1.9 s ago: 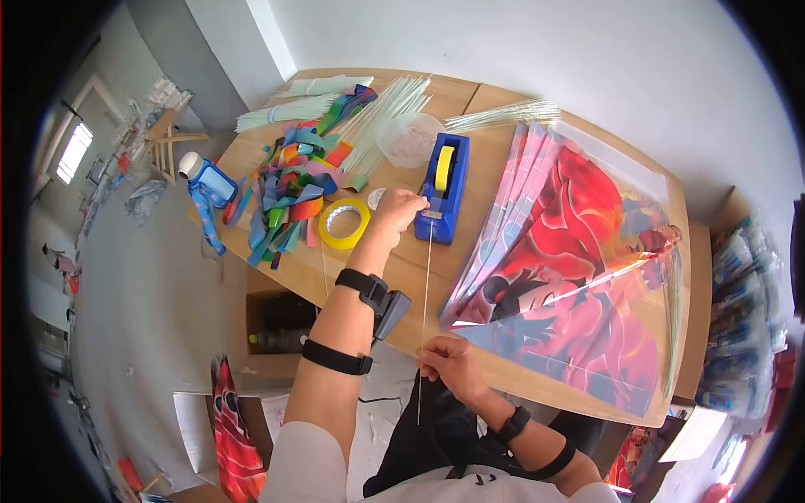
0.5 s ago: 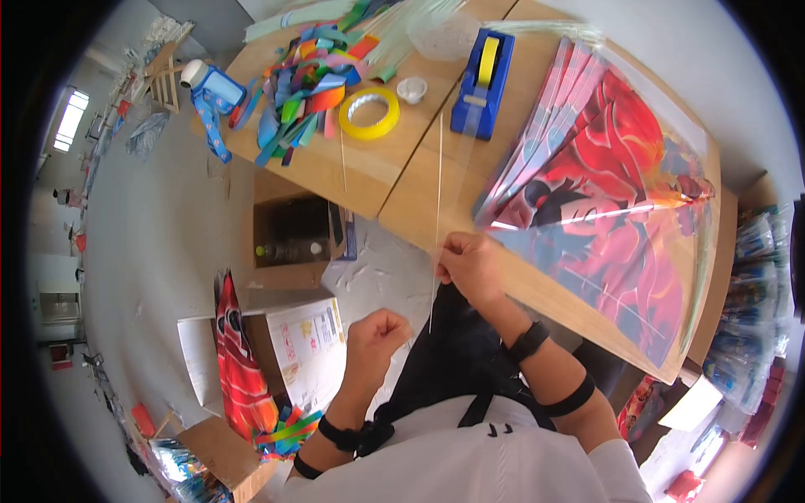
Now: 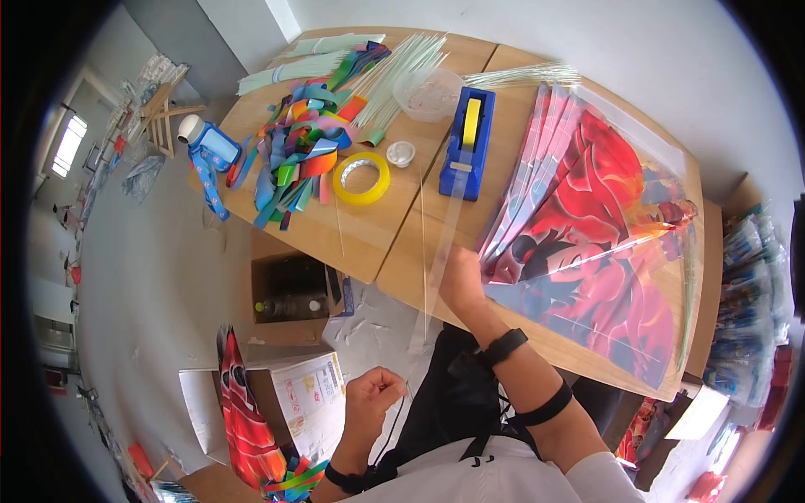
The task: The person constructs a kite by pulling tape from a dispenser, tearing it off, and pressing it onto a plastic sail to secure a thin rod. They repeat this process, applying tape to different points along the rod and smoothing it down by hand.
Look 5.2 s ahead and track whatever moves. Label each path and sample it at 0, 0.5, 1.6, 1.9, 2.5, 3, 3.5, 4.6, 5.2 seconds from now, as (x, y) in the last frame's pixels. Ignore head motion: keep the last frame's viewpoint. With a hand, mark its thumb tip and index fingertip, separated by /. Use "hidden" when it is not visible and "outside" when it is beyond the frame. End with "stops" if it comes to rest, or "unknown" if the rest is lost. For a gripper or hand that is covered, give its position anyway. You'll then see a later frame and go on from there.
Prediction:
long clear tape strip: (435, 277) (438, 283) hidden hidden (597, 398) (615, 354) (614, 345) (613, 342) (605, 338)
left hand: (402, 388)/(402, 387) (401, 391)/(398, 391) (368, 388)/(367, 388) (412, 385)/(410, 382) (516, 387)/(514, 386) (543, 323)/(545, 321) (556, 310)/(556, 309) (552, 311)/(553, 307) unknown
right hand: (443, 258)/(444, 259) (461, 175)/(462, 176) (508, 190)/(508, 187) (648, 270)/(649, 270) (654, 415)/(656, 418) (666, 373)/(664, 377) (661, 367)/(661, 369) stops

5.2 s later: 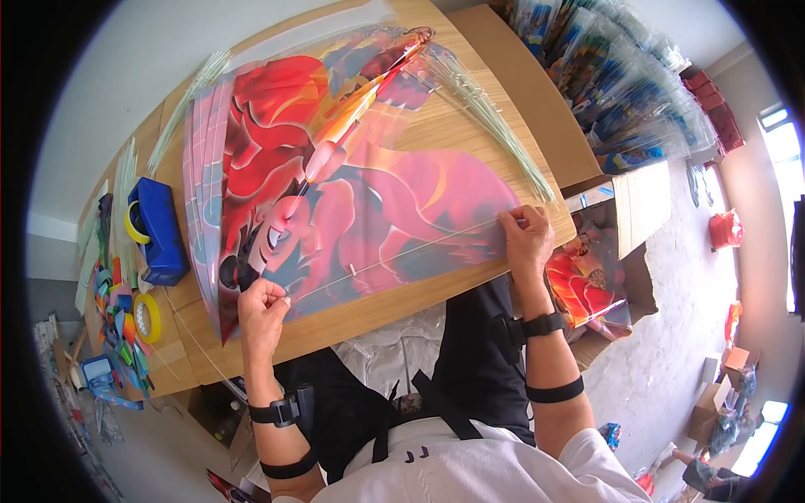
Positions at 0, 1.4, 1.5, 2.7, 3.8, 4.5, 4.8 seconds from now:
right hand: (503, 215)/(510, 219) (502, 215)/(510, 219) (501, 215)/(511, 219) (508, 253)/(520, 212) (330, 328)/(327, 328) (331, 329)/(328, 327) unknown

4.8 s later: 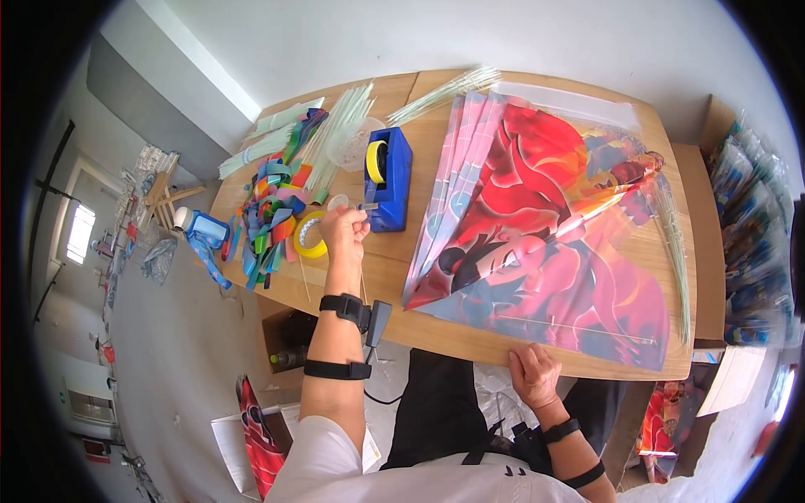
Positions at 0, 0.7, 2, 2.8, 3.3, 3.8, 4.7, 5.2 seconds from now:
short clear tape piece: (367, 207) (426, 256) (555, 311) (543, 315) (542, 320) (540, 319) hidden hidden
left hand: (361, 211)/(350, 203) (426, 257)/(411, 247) (555, 306)/(553, 308) (536, 305)/(541, 315) (534, 307)/(540, 325) (537, 314)/(537, 322) (541, 357)/(546, 317) unknown

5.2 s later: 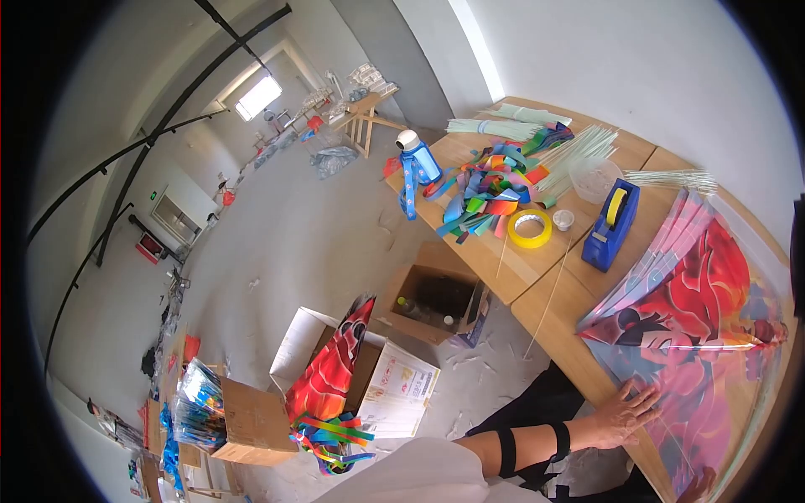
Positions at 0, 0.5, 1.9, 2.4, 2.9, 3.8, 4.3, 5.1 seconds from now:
thin pale kite spar: (669, 434) (669, 434) (669, 434) (669, 434) (665, 435) (691, 432) (693, 263) hidden
right hand: (700, 472)/(702, 470) (700, 480)/(709, 468) (659, 462)/(692, 439) (670, 480)/(701, 469) (696, 486)/(697, 489) (724, 481)/(731, 470) (730, 462)/(729, 463) (742, 442)/(742, 444)

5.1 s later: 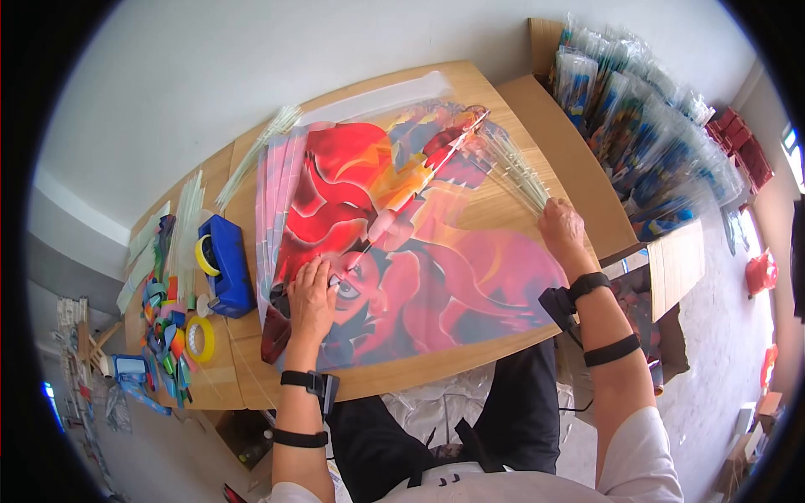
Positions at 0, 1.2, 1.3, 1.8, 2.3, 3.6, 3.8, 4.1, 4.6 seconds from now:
left hand: (334, 292)/(325, 262) (236, 340)/(242, 338) (248, 341)/(252, 342) (266, 353)/(266, 354) (256, 352)/(256, 358) unknown
right hand: (546, 214)/(549, 214) (300, 463)/(302, 444) (295, 468)/(299, 455) (300, 469)/(304, 465) (309, 477)/(311, 463) unknown

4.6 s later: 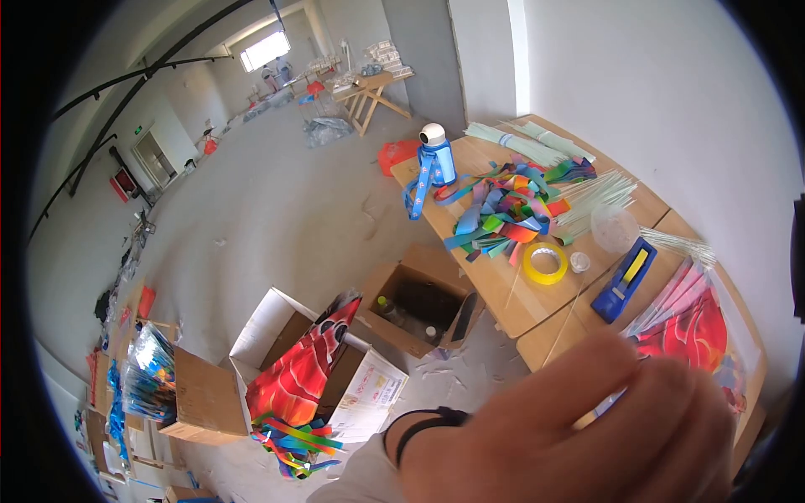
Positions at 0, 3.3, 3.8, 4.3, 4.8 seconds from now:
thin pale rod: hidden hidden hidden (658, 447) (636, 457)
left hand: (668, 426)/(684, 407) (591, 452)/(591, 448) (601, 460)/(600, 455) (610, 468)/(610, 465) (590, 452)/(589, 450)
right hand: (569, 491)/(568, 482) (697, 490)/(695, 491) (670, 480)/(668, 482) (622, 462)/(619, 465) (642, 464)/(646, 463)

